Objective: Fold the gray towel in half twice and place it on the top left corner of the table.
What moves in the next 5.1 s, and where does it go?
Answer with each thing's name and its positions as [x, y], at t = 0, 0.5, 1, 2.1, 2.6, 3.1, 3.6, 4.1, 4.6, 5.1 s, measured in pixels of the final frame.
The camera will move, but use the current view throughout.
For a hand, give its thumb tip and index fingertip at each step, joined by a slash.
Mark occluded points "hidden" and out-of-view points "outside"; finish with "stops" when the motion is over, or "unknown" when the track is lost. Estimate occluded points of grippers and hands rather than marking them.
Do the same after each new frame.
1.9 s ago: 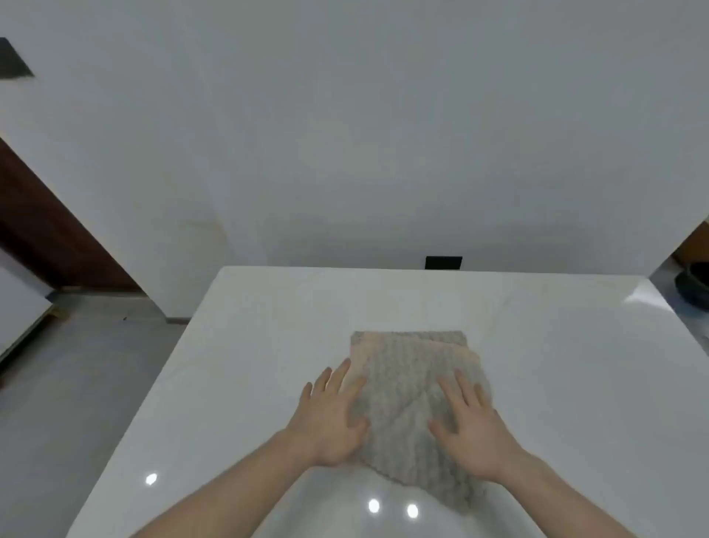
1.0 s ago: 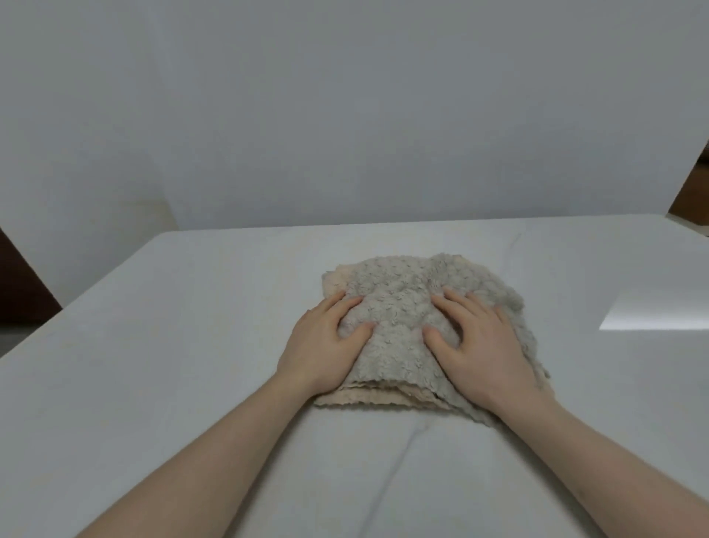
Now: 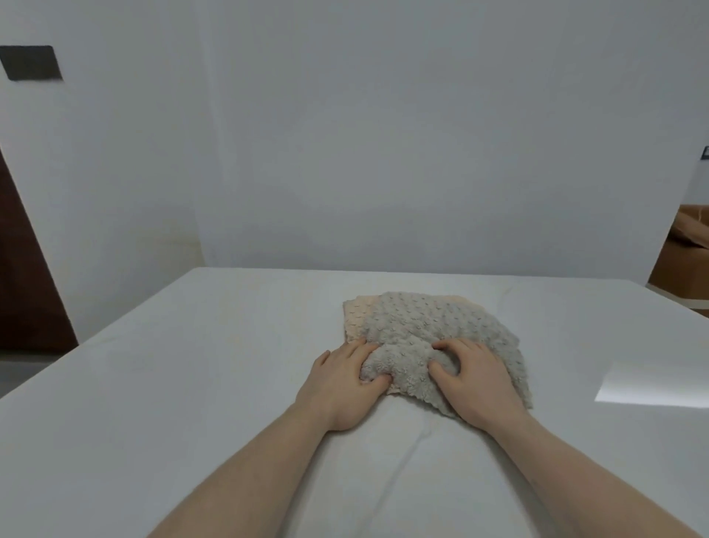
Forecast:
gray towel: [430, 346] [434, 350] [439, 342] [368, 323] [298, 404] [286, 372] [265, 445] [291, 412] [284, 469] [288, 477]
left hand: [387, 372]/[379, 339] [383, 366]/[373, 338] [355, 368]/[374, 354] [258, 238]/[248, 268] [193, 292]/[189, 321] [176, 258]/[161, 297] [143, 264]/[147, 292] [190, 296]/[194, 315] [163, 414]/[166, 422] [163, 496]/[145, 502]
right hand: [431, 361]/[431, 350] [437, 420]/[444, 398] [467, 381]/[461, 382] [465, 264]/[460, 263] [389, 310]/[395, 339] [393, 280]/[410, 317] [385, 279]/[405, 320] [394, 305]/[387, 310] [400, 436]/[395, 443] [402, 530]/[395, 532]

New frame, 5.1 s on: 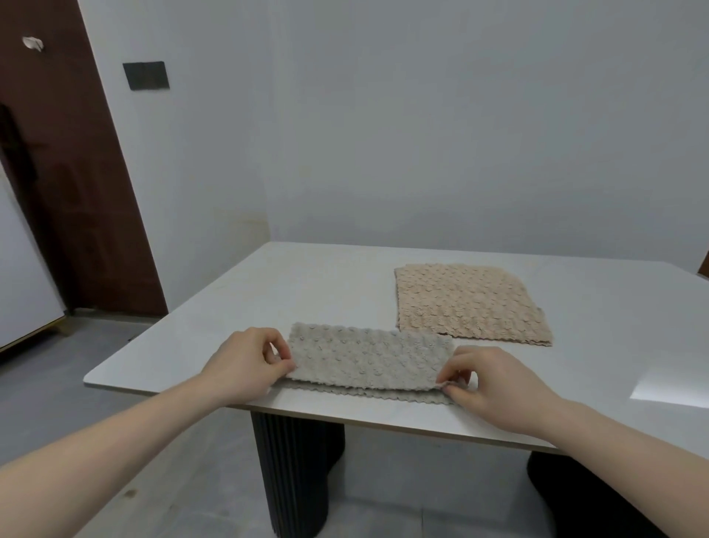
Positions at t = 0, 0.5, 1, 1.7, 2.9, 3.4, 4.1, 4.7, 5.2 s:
gray towel: [370, 359] [382, 360] [386, 360] [363, 358] [329, 346] [339, 346] [345, 347] stops
left hand: [294, 363]/[284, 363] [374, 352]/[368, 334] [389, 354]/[370, 323] [310, 337]/[302, 320] [306, 319]/[305, 344] [312, 344]/[292, 356] [331, 351]/[331, 321] [323, 348]/[317, 317] [324, 347]/[317, 315]
right hand: [447, 390]/[443, 391] [420, 350]/[414, 334] [412, 363]/[416, 332] [420, 348]/[431, 339] [343, 316]/[336, 302] [363, 343]/[366, 322] [361, 348]/[368, 319] [357, 354]/[373, 320] [360, 349]/[378, 315]

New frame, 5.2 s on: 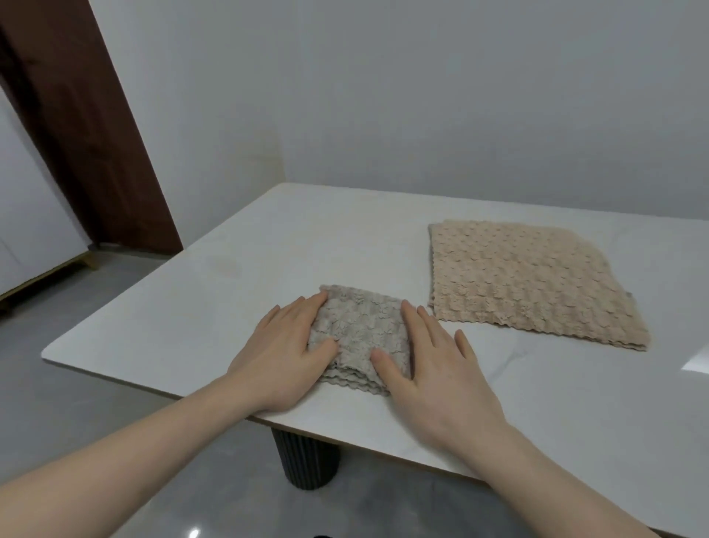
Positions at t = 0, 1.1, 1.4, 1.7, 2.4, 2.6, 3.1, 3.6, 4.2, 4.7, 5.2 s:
gray towel: [359, 335] [365, 199] [341, 180] [300, 156] [201, 160] [211, 155] [219, 149] [219, 136] [263, 137] [344, 172] [371, 186]
left hand: [331, 334]/[326, 287] [302, 204]/[329, 176] [278, 199]/[308, 177] [247, 167]/[271, 148] [153, 149]/[181, 135] [160, 137]/[188, 124] [174, 126]/[202, 120] [188, 115]/[207, 111] [241, 114]/[253, 108] [325, 150]/[345, 153] [334, 181]/[363, 176]
right hand: [379, 347]/[407, 295] [427, 201]/[420, 168] [391, 165]/[383, 130] [348, 141]/[346, 115] [222, 156]/[241, 138] [230, 149]/[255, 136] [229, 144]/[259, 136] [218, 126]/[248, 122] [260, 122]/[292, 126] [340, 163]/[366, 165] [350, 186]/[371, 185]

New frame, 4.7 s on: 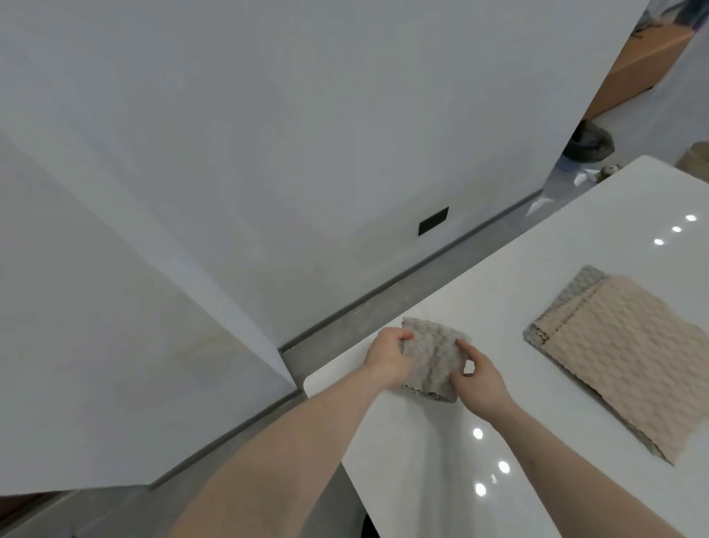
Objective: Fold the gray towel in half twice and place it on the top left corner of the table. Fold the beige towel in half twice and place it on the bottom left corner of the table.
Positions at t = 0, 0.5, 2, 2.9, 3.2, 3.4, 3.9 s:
gray towel: [432, 358] [436, 332] stops
left hand: [406, 359]/[411, 334] [412, 364]/[424, 330] outside outside outside outside outside
right hand: [456, 373]/[460, 342] [454, 371]/[446, 338] outside outside outside outside outside

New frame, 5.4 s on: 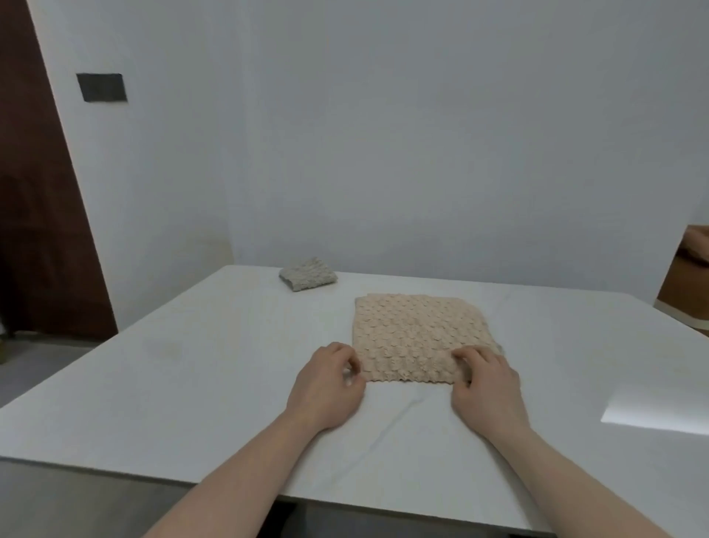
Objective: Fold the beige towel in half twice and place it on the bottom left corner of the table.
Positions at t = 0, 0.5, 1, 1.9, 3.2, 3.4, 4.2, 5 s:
beige towel: [419, 336] [422, 327] [415, 330] [422, 348] [407, 399] [415, 389] [418, 431] [417, 439]
left hand: [360, 376]/[358, 373] [367, 385]/[371, 341] [346, 366]/[352, 349] [343, 369]/[341, 380] [332, 288]/[331, 310] [337, 292]/[340, 308] [327, 411]/[338, 417] [337, 440]/[328, 425]
right hand: [463, 378]/[454, 357] [475, 364]/[464, 359] [479, 366]/[468, 356] [503, 393]/[493, 395] [493, 298]/[490, 302] [495, 297]/[491, 299] [520, 439]/[510, 442] [514, 464]/[503, 469]

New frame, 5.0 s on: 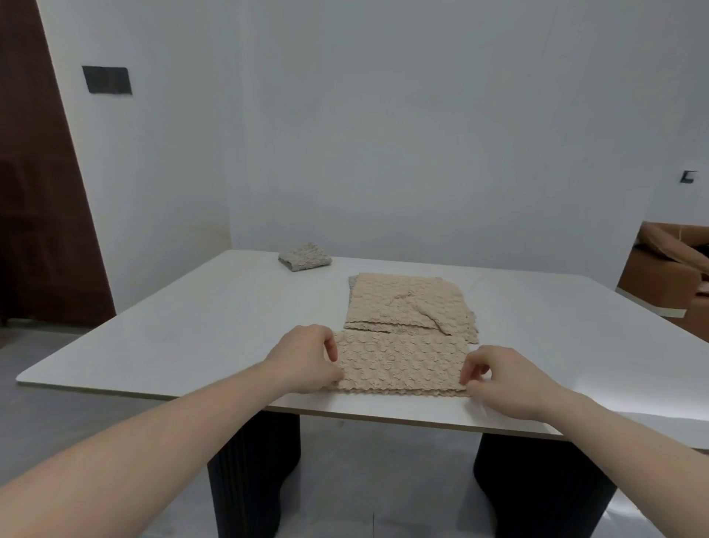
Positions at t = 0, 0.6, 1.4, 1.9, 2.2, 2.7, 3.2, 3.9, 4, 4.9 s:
beige towel: [401, 362] [399, 354] [399, 354] [399, 354] [391, 355] [387, 352] [365, 352] [356, 348] [357, 348] [361, 354]
left hand: [338, 370]/[331, 359] [395, 362]/[381, 334] [390, 362]/[371, 330] [345, 346]/[325, 324] [338, 345]/[323, 330] [337, 345]/[327, 336] [330, 340]/[330, 329] [335, 340]/[327, 354] [336, 342]/[325, 356] [348, 354]/[340, 324]
right hand: [475, 384]/[466, 388] [424, 358]/[432, 335] [427, 354]/[434, 333] [447, 344]/[462, 344] [460, 352]/[459, 356] [445, 307]/[451, 305] [364, 311]/[372, 303] [380, 344]/[381, 322] [378, 349]/[381, 323] [378, 354]/[380, 331]

